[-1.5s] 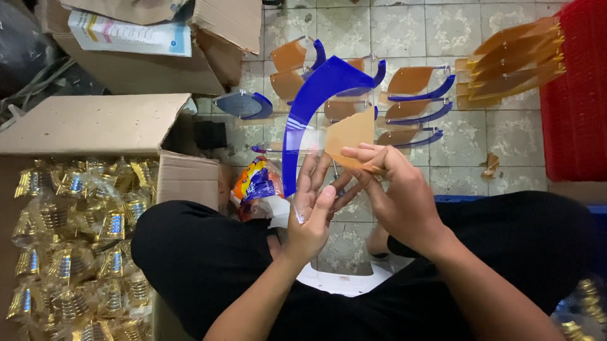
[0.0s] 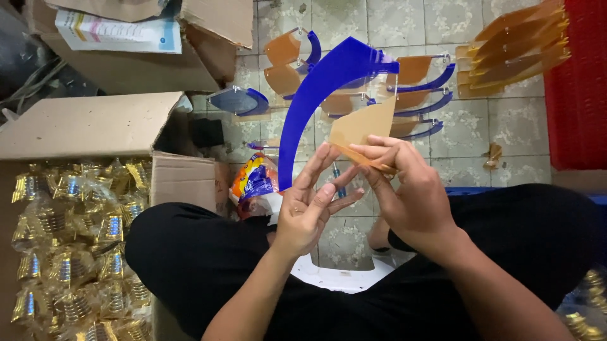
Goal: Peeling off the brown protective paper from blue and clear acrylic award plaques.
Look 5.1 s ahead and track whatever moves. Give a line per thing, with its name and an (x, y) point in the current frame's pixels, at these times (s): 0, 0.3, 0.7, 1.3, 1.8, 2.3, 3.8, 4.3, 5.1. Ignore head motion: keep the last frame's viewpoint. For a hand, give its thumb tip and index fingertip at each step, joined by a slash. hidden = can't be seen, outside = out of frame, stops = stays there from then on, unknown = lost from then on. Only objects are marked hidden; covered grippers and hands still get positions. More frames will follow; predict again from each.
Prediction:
blue and clear acrylic plaque: (334, 125) (335, 125) (334, 126) (335, 125) (337, 126) (341, 124) (347, 127) (354, 129) (361, 133)
brown protective paper: (364, 134) (365, 134) (365, 135) (368, 136) (372, 135) (378, 134) (396, 144) (405, 144) (415, 146)
left hand: (332, 186)/(325, 144) (333, 187)/(326, 144) (333, 187)/(325, 144) (333, 187)/(327, 145) (335, 190)/(332, 145) (340, 194)/(351, 160) (337, 198)/(352, 169) (335, 203)/(352, 173) (334, 207)/(356, 178)
right hand: (358, 165)/(373, 174) (362, 166)/(375, 172) (365, 166)/(374, 169) (373, 162)/(384, 167) (375, 171)/(396, 171) (387, 167)/(403, 166) (419, 148)/(429, 155) (430, 140)/(437, 142) (441, 135)/(457, 142)

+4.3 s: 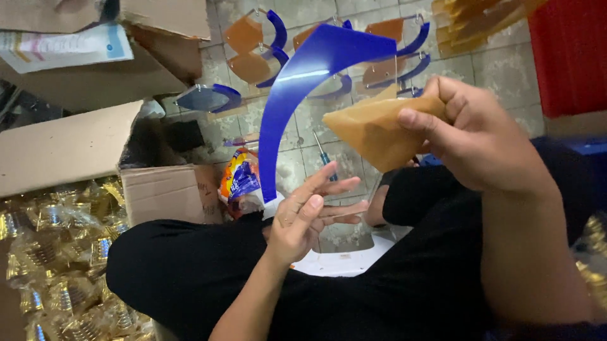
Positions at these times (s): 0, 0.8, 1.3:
brown protective paper: (381, 128) (391, 128) (395, 129)
right hand: (407, 120)/(415, 121) (417, 113)/(436, 117) (425, 106)/(445, 115)

